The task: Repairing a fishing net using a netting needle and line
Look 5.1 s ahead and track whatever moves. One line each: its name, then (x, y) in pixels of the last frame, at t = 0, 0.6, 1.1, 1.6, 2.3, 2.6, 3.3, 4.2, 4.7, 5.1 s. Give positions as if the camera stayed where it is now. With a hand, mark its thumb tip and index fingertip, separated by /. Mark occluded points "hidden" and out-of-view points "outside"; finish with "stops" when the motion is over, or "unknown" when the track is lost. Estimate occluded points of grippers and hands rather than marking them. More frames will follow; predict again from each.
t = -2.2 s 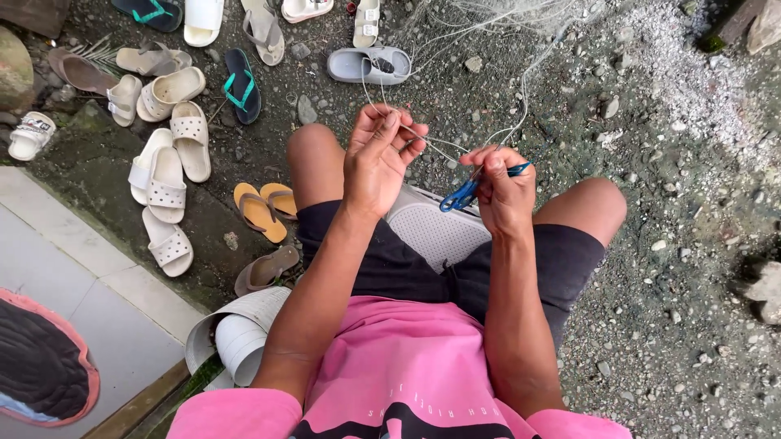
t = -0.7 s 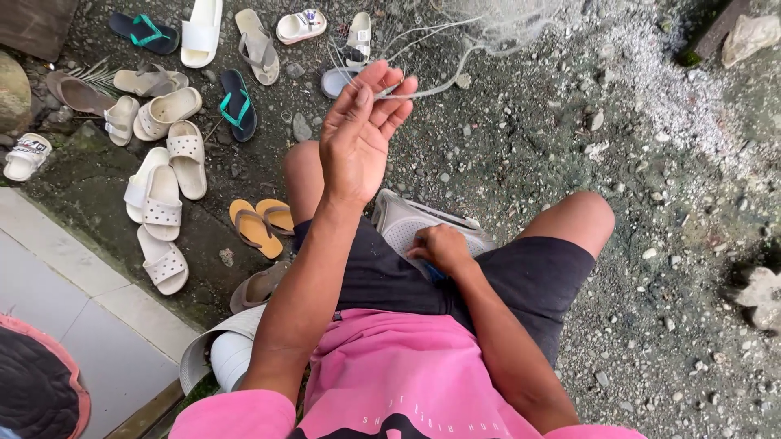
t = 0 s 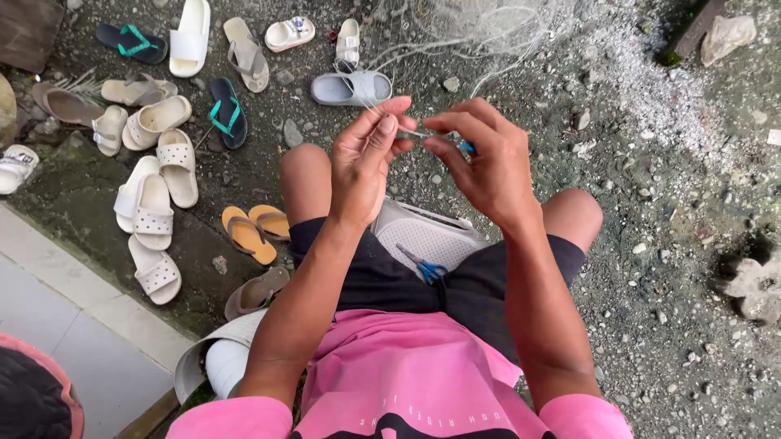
blue netting needle: (467, 148) (462, 163) (434, 168) (474, 171) (507, 151) (508, 160) (511, 181) (576, 144) (582, 158) (645, 164)
fishing net with white edge cord: (415, 133) (418, 130) (401, 149) (405, 156) (400, 140) (397, 141) (406, 157) (399, 158) (428, 166) (372, 157)
left hand: (390, 120)/(402, 99) (400, 128)/(392, 119) (393, 140)/(388, 133) (383, 153)/(379, 146) (378, 141)/(373, 130) (377, 144)/(366, 129) (404, 165)/(375, 138) (418, 165)/(376, 144) (445, 169)/(403, 158) (376, 155)/(335, 147)
right hand: (424, 138)/(423, 123) (427, 131)/(425, 122) (410, 151)/(411, 158) (436, 139)/(432, 133) (490, 159)/(485, 117) (478, 173)/(475, 127) (467, 189)/(459, 139) (546, 142)/(569, 108) (557, 156)/(575, 130) (678, 156)/(658, 132)

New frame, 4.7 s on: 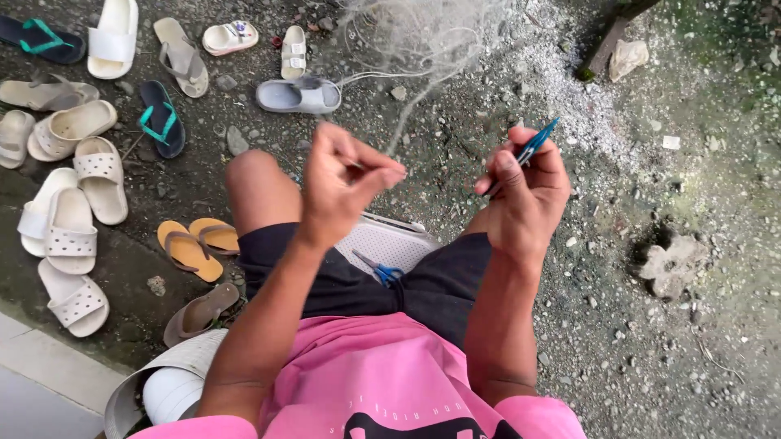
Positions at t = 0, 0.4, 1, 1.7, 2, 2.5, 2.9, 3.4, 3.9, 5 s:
blue netting needle: (522, 156) (574, 159) (538, 161) (623, 180) (648, 195) (425, 200) (420, 174) (415, 179) (404, 181) (378, 152)
fishing net with white edge cord: (384, 165) (328, 157) (405, 156) (375, 160) (364, 161) (369, 174) (353, 177) (349, 168) (360, 152) (347, 155)
left hand: (401, 167)/(360, 156) (332, 154)/(289, 147) (450, 187)/(411, 156) (375, 162)/(339, 144) (359, 164)/(326, 146) (374, 183)/(337, 162) (333, 177)/(330, 162) (336, 173)/(336, 146) (353, 167)/(350, 138) (338, 161)/(339, 153)
right hand: (501, 154)/(515, 131) (600, 152)/(583, 131) (554, 155)/(541, 139) (652, 183)/(648, 157) (663, 190)/(647, 178) (376, 189)/(377, 175) (375, 156)/(374, 156) (362, 163)/(365, 162) (360, 157)/(363, 156) (364, 146)/(362, 147)

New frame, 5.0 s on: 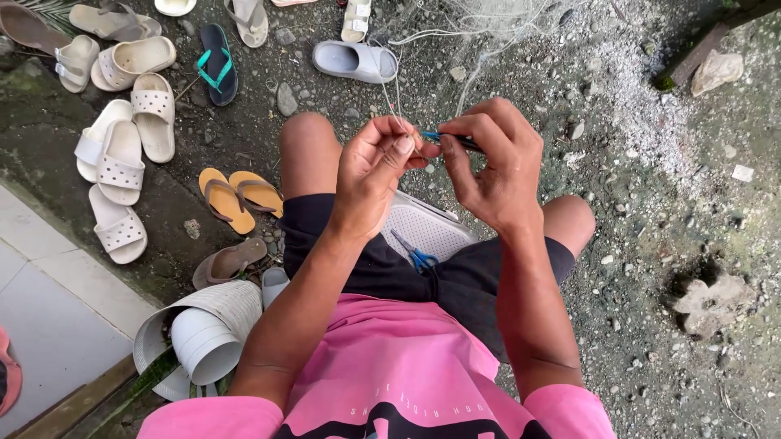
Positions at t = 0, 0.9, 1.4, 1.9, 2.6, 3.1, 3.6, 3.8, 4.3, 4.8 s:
blue netting needle: (456, 140) (446, 171) (440, 188) (445, 191) (637, 229) (458, 318) (460, 295) (508, 284) (502, 138) (468, 143)
fishing net with white edge cord: (419, 137) (438, 140) (444, 144) (445, 143) (435, 151) (431, 164) (437, 178) (440, 157) (447, 142) (426, 147)
left hand: (408, 142)/(410, 133) (423, 137)/(422, 130) (434, 142)/(433, 138) (435, 142)/(433, 139) (425, 145)/(424, 136) (418, 159)/(417, 152) (418, 163)/(421, 153) (426, 161)/(421, 130) (410, 162)/(430, 122) (340, 135)/(419, 120)
right hand: (443, 131)/(441, 132) (369, 268)/(376, 269) (431, 177)/(483, 136) (436, 178)/(482, 133) (630, 238)/(624, 230) (442, 301)/(424, 279) (430, 287)/(399, 273) (457, 302)/(449, 257) (490, 133)/(488, 122) (453, 141)/(457, 134)

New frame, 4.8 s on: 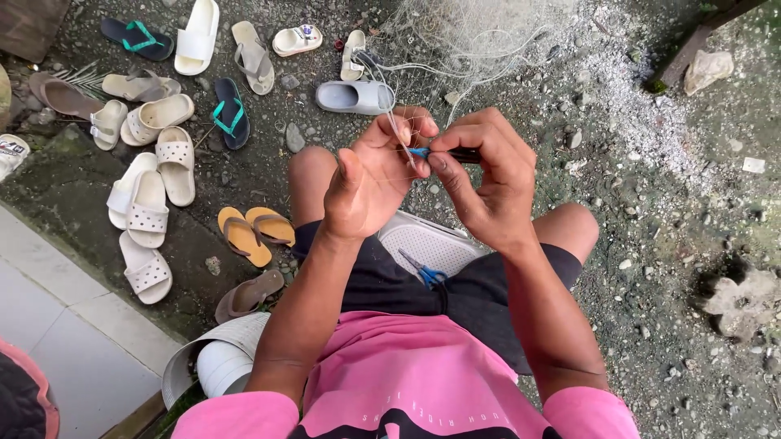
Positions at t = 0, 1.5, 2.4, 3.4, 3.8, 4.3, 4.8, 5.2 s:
blue netting needle: (448, 154) (365, 324) (622, 151) (467, 134) (437, 151) (445, 138) (369, 382) (454, 168)
fishing net with white edge cord: (412, 161) (422, 149) (422, 156) (415, 176) (414, 180) (416, 173) (418, 168) (409, 172)
left hand: (335, 157)/(405, 139) (366, 157)/(407, 112) (403, 145)/(409, 141) (412, 176)/(400, 166) (416, 180)/(402, 170) (419, 176)/(409, 164) (425, 175)/(400, 153) (426, 213)/(398, 164)
right hand: (434, 153)/(437, 147) (352, 320)/(340, 321) (604, 156)/(583, 154) (464, 117)/(446, 130) (452, 149)/(443, 147) (445, 147)/(437, 135) (374, 365)/(370, 375) (436, 158)/(444, 160)

